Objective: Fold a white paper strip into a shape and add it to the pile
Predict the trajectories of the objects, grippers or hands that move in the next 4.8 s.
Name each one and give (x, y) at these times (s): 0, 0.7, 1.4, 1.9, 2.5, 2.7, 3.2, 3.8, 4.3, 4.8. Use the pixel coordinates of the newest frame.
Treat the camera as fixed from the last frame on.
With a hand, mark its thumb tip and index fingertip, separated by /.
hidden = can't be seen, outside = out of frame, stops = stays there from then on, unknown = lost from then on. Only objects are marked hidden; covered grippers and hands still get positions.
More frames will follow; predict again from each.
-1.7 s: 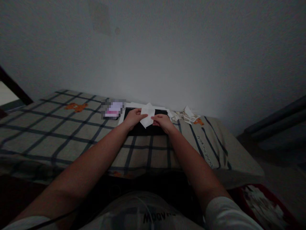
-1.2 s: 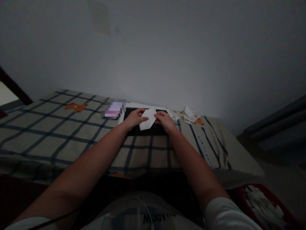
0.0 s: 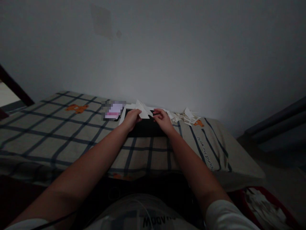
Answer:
folded white paper: (144, 111) (145, 113) (145, 113) (146, 116) (147, 115) (146, 114) (148, 118) (149, 120) (152, 116) (148, 117)
left hand: (142, 112)/(142, 111) (147, 114)/(147, 114) (147, 113)/(147, 113) (148, 115)/(148, 114) (149, 117)/(148, 114) (148, 115)/(146, 112) (149, 120)/(148, 112) (149, 119)/(147, 112) (143, 107)/(145, 108) (147, 112)/(148, 115)
right hand: (154, 116)/(154, 111) (153, 116)/(153, 116) (152, 117)/(151, 119) (152, 116)/(156, 119) (149, 119)/(149, 118) (150, 120)/(151, 118) (157, 113)/(154, 113) (155, 117)/(156, 116) (160, 112)/(162, 113) (155, 115)/(157, 116)

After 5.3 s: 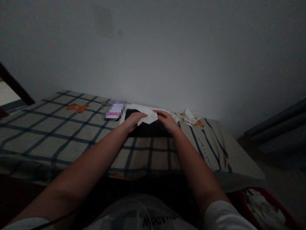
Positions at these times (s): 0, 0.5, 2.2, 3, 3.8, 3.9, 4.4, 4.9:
left hand: (148, 116)/(148, 116) (148, 116)/(149, 118) (150, 124)/(150, 123) (149, 124)/(149, 124) (152, 129)/(152, 122) (152, 129)/(151, 123) (154, 132)/(154, 124) (155, 133)/(154, 124)
right hand: (157, 117)/(154, 112) (157, 118)/(156, 119) (156, 121)/(158, 124) unknown

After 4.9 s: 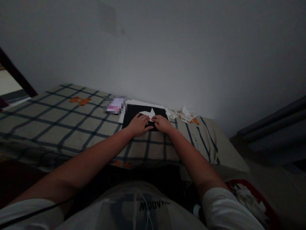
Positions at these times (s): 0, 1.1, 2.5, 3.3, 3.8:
folded white paper: (150, 115) (149, 117) (150, 116) (154, 116) (161, 116)
left hand: (153, 128)/(152, 119) (152, 126)/(149, 117) (151, 126)/(151, 118) (148, 121)/(149, 120) (156, 123)/(159, 121)
right hand: (155, 123)/(151, 121) (153, 118)/(151, 114) (154, 117)/(155, 113) (160, 114)/(160, 113) (166, 119)/(168, 118)

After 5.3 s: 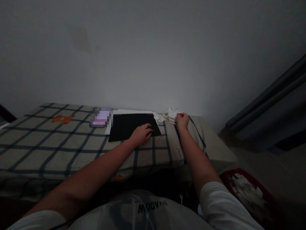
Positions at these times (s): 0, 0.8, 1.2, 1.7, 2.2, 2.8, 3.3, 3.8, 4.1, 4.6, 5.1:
black spiral notebook: (134, 126) (134, 125) (133, 122) stops
left hand: (151, 134)/(153, 132) (132, 139)/(134, 132) (129, 134)/(132, 129) (129, 134)/(132, 127) (105, 128)/(101, 121) stops
right hand: (179, 114)/(179, 115) (142, 139)/(140, 131) (139, 135)/(138, 128) (139, 134)/(137, 129) (139, 134)/(137, 129) (139, 134)/(137, 129) (139, 134)/(138, 130) (142, 127)/(139, 126) (142, 126)/(140, 125) (142, 130)/(136, 126) (138, 134)/(136, 132)

